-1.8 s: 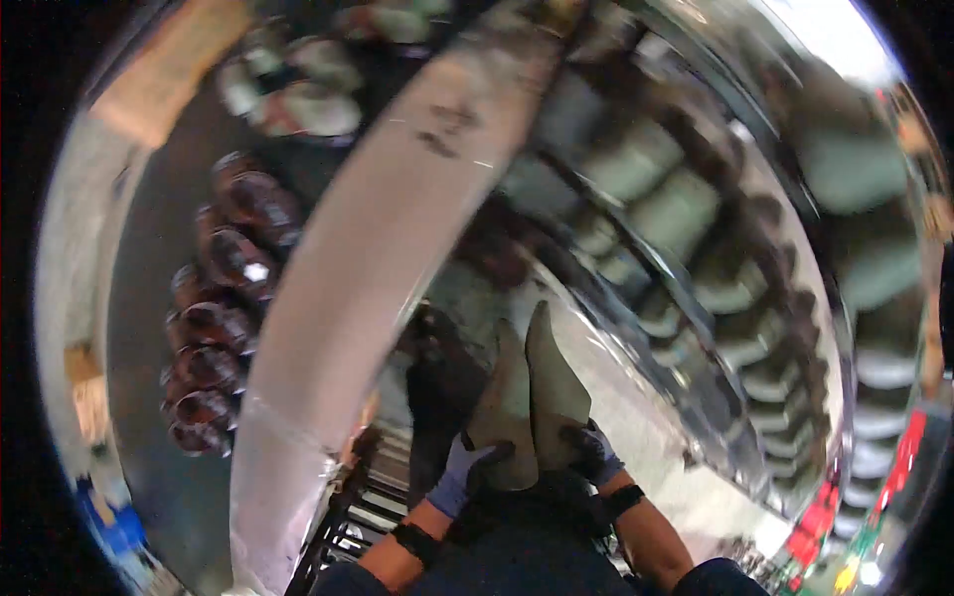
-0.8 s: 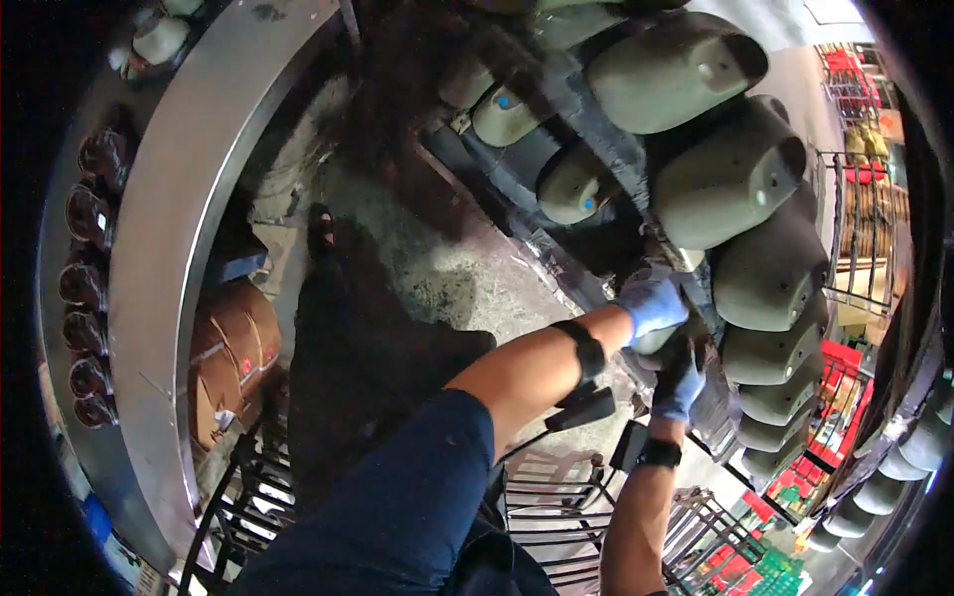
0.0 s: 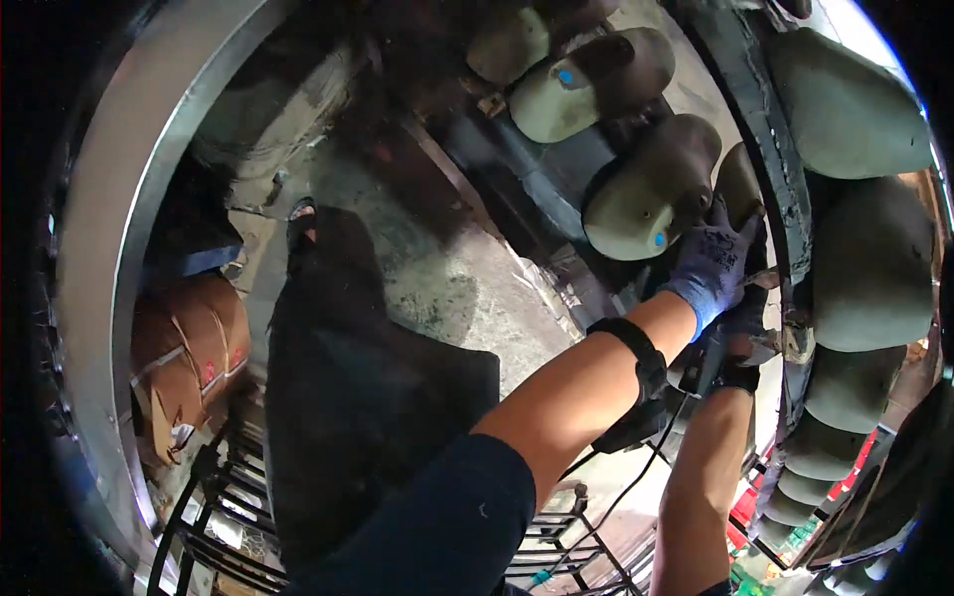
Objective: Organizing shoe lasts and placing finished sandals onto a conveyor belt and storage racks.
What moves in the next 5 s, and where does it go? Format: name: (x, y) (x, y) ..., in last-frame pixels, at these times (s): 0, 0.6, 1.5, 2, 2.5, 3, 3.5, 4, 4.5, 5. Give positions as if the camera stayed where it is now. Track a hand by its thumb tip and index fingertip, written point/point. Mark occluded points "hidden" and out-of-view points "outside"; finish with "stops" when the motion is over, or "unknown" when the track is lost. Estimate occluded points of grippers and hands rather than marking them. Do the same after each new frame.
grey-green shoe last: hidden hidden hidden (292, 375) (672, 477) hidden hidden hidden hidden hidden
grey-green shoe last: hidden hidden hidden (340, 361) (680, 496) hidden hidden hidden hidden hidden
pair of brown sandals: hidden hidden hidden hidden hidden hidden hidden hidden (172, 487) (519, 577)
pair of brown sandals: hidden hidden hidden hidden hidden hidden hidden hidden (116, 365) (343, 557)
left hand: (738, 272)/(743, 236) (598, 411)/(628, 338) unknown
right hand: (728, 295)/(733, 282) (657, 371)/(659, 349) unknown

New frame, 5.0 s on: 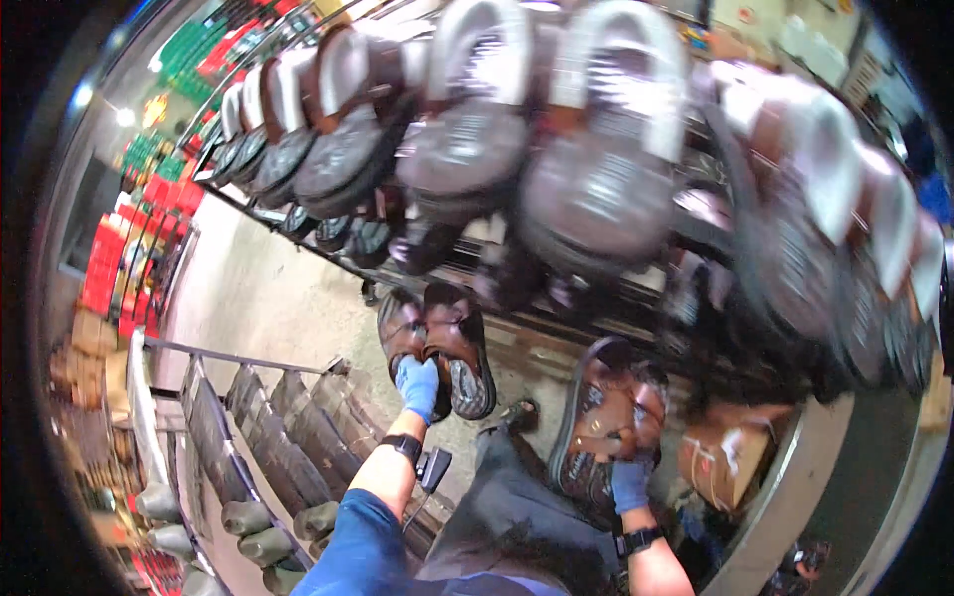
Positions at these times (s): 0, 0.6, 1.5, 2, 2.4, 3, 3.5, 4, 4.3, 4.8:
grey-green shoe last: outside outside outside outside outside outside (827, 565) (727, 538) (665, 541) (359, 470)
grey-green shoe last: outside outside outside outside outside outside (805, 592) (701, 565) (620, 546) (341, 428)
pair of brown sandals: hidden hidden (814, 524) (590, 369) hidden hidden hidden hidden hidden hidden
pair of brown sandals: hidden hidden (759, 591) (689, 445) hidden hidden hidden hidden hidden hidden
pair of brown sandals: outside outside outside outside outside outside (821, 586) (799, 565) stops
left hand: (428, 358)/(416, 362) (418, 314)/(413, 302) (821, 529)/(821, 520) (580, 361)/(572, 353) (552, 329)/(552, 317) (822, 554)/(838, 543) (823, 573)/(841, 562) (728, 540)/(752, 528) (662, 508)/(657, 519) (369, 479)/(365, 476)
right hand: (612, 442)/(628, 428) (524, 377)/(535, 360) outside (686, 465)/(696, 462) (672, 362)/(676, 346) outside (819, 589)/outside (711, 579)/(704, 590) (609, 557)/(600, 554) (338, 431)/(341, 431)

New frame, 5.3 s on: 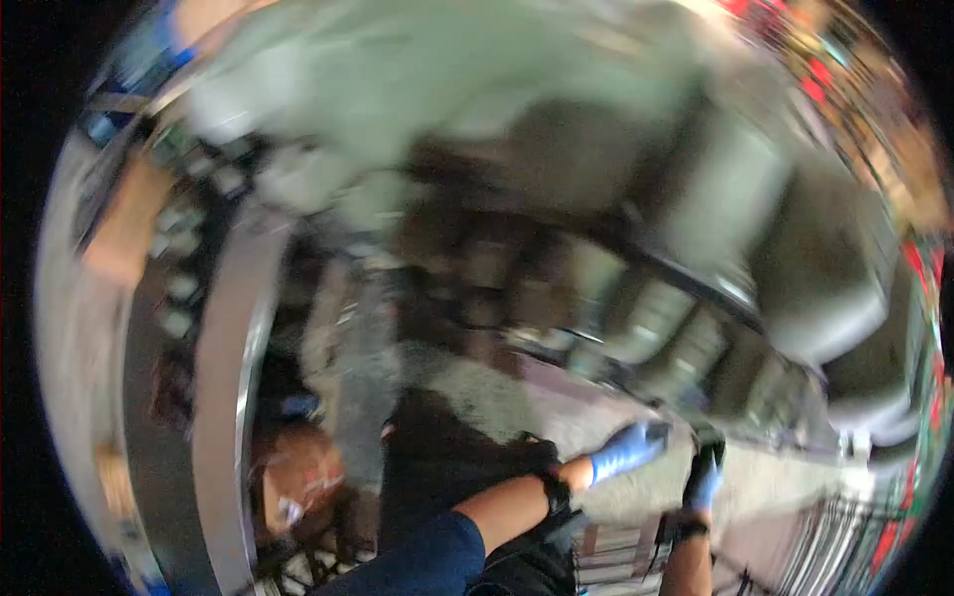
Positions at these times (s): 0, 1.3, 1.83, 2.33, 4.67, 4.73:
grey-green shoe last: (164, 295) (164, 295) (164, 295) (162, 336) hidden hidden
grey-green shoe last: (167, 283) (167, 283) (167, 283) (171, 306) hidden hidden
pair of brown sandals: (183, 272) (183, 272) (183, 272) (179, 317) (176, 381) (174, 389)
left hand: (661, 437)/(664, 423) (336, 565)/(339, 566) (289, 562)/(284, 563) (186, 328)/(169, 344) (181, 389)/(184, 398) (179, 399)/(179, 404)
right hand: (705, 447)/(707, 434) (417, 377)/(419, 375) (388, 365)/(387, 353) (186, 320)/(174, 296) (231, 332)/(218, 311) (233, 333)/(221, 313)

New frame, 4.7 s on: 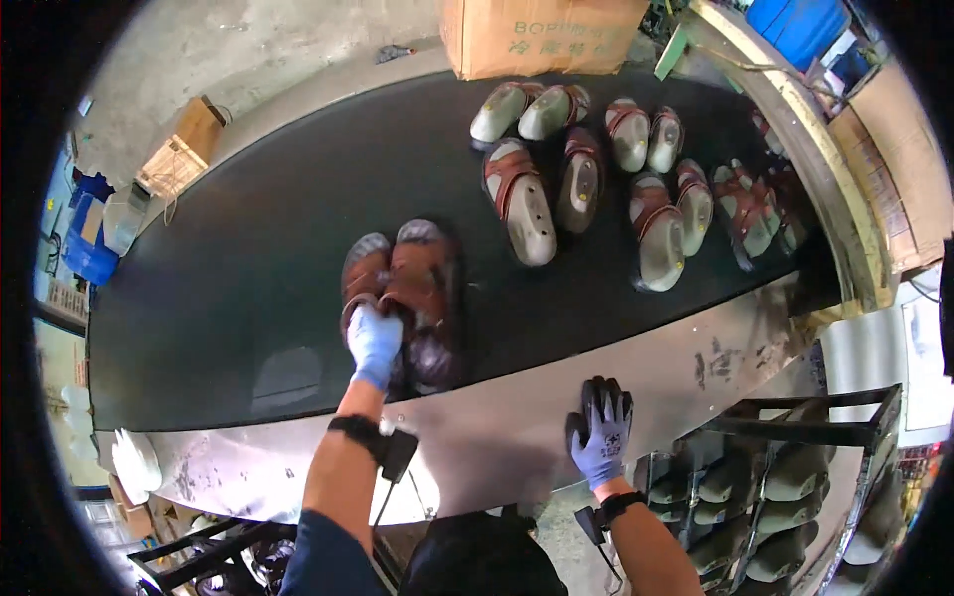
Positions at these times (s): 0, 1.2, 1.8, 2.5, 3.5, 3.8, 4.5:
grey-green shoe last: (528, 216) (528, 216) (528, 216) (378, 315) (620, 565) hidden hidden
grey-green shoe last: (580, 188) (580, 188) (580, 188) (453, 289) (628, 587) hidden hidden
pair of brown sandals: (400, 302) (353, 540) hidden hidden hidden hidden hidden
pair of brown sandals: (544, 189) (544, 189) (544, 189) (410, 262) (279, 342) stops
left hand: (389, 312)/(377, 309) (358, 556)/(354, 556) (459, 448)/(452, 417) (391, 293)/(354, 261) (646, 561)/(645, 553) (660, 562)/(656, 558) (418, 192)/(388, 162)
right hand: (577, 418)/(592, 382) (621, 382)/(624, 357) (577, 368)/(594, 331) (436, 278)/(451, 223) (641, 586)/(639, 574) (640, 579)/(649, 570) (495, 150)/(521, 128)

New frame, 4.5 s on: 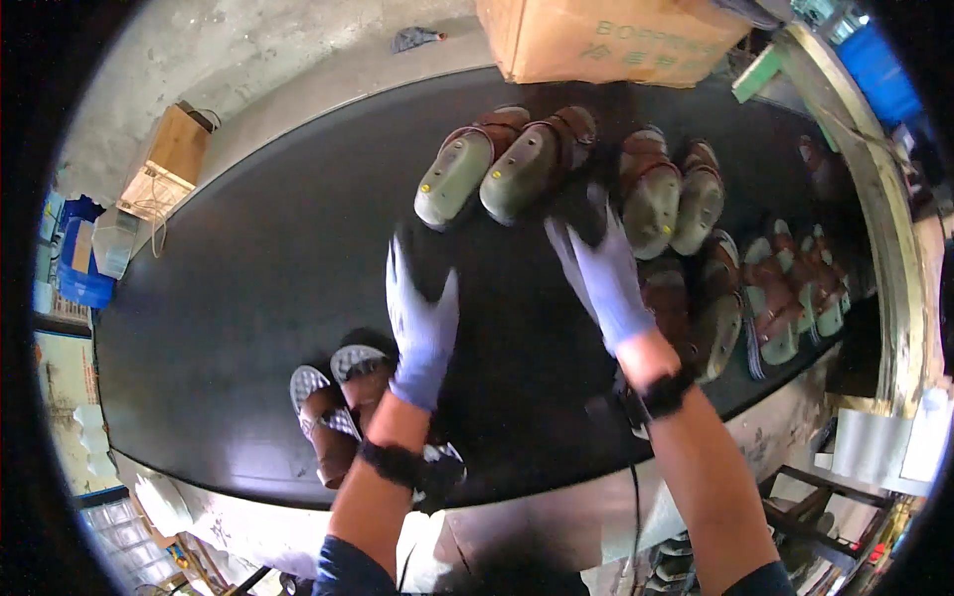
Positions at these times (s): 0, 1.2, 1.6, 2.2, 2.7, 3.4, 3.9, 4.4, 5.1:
grey-green shoe last: (453, 179) outside outside hidden hidden hidden hidden hidden hidden
grey-green shoe last: (522, 171) outside outside hidden hidden hidden hidden hidden hidden
grey-green shoe last: (671, 335) (671, 335) (671, 335) (671, 335) (544, 393) (522, 564) outside hidden hidden
grey-green shoe last: (718, 328) (718, 328) (718, 328) (718, 328) (624, 370) (583, 578) outside hidden hidden
grey-green shoe last: (651, 209) (651, 209) (651, 209) (651, 209) (651, 209) (651, 209) hidden hidden (513, 201)
pair of brown sandals: (693, 305) (693, 305) (693, 305) (693, 305) (586, 347) (416, 425) stops
left hand: (448, 275)/(401, 231) outside outside (658, 527)/(667, 509) (554, 436)/(519, 376) outside/(500, 574) outside outside (529, 238)/(492, 176)
right hand: (561, 225)/(597, 188) outside outside (670, 555)/(686, 525) (606, 378)/(640, 336) outside/(590, 570) outside outside (620, 340)/(647, 302)

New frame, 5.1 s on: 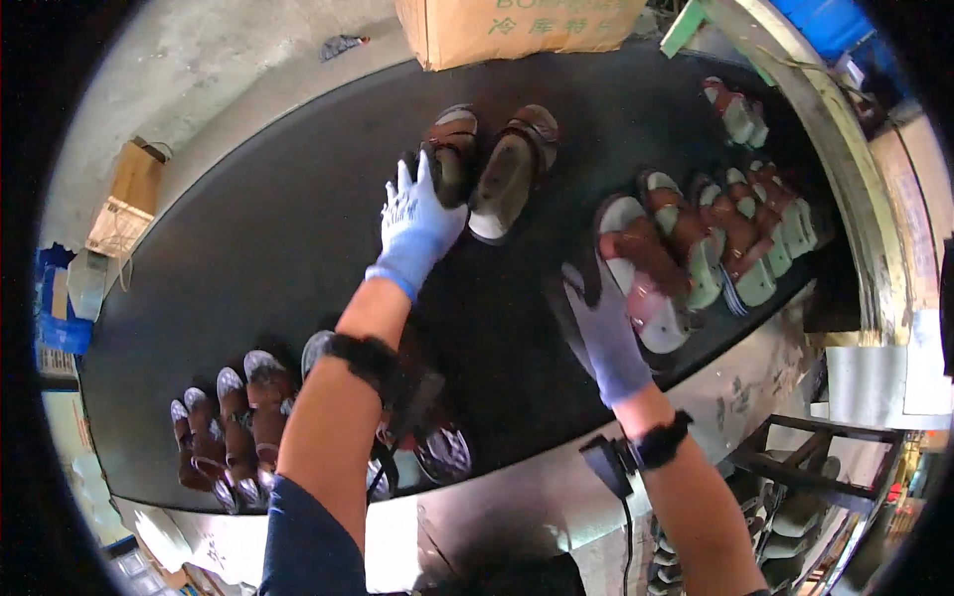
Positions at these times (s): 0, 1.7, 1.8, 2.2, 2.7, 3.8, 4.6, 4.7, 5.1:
pair of brown sandals: (206, 444) (206, 444) (206, 444) (206, 444) (206, 444) outside hidden hidden hidden
pair of brown sandals: (261, 425) (261, 425) (261, 425) (261, 425) (261, 425) outside hidden hidden hidden
pair of brown sandals: (402, 417) (402, 417) (402, 417) (402, 417) (402, 417) (402, 417) (402, 417) (402, 417) (315, 425)
pair of brown sandals: (484, 161) (484, 161) (484, 161) (484, 161) (484, 161) (484, 161) (484, 161) (484, 161) (446, 358)
left hand: (465, 206)/(423, 152) outside outside outside (239, 493)/(216, 498) outside outside outside (312, 446)/(289, 442)
right hand: (565, 292)/(592, 253) outside outside outside (366, 591)/(348, 551) outside/(517, 593) outside outside (422, 397)/(443, 375)

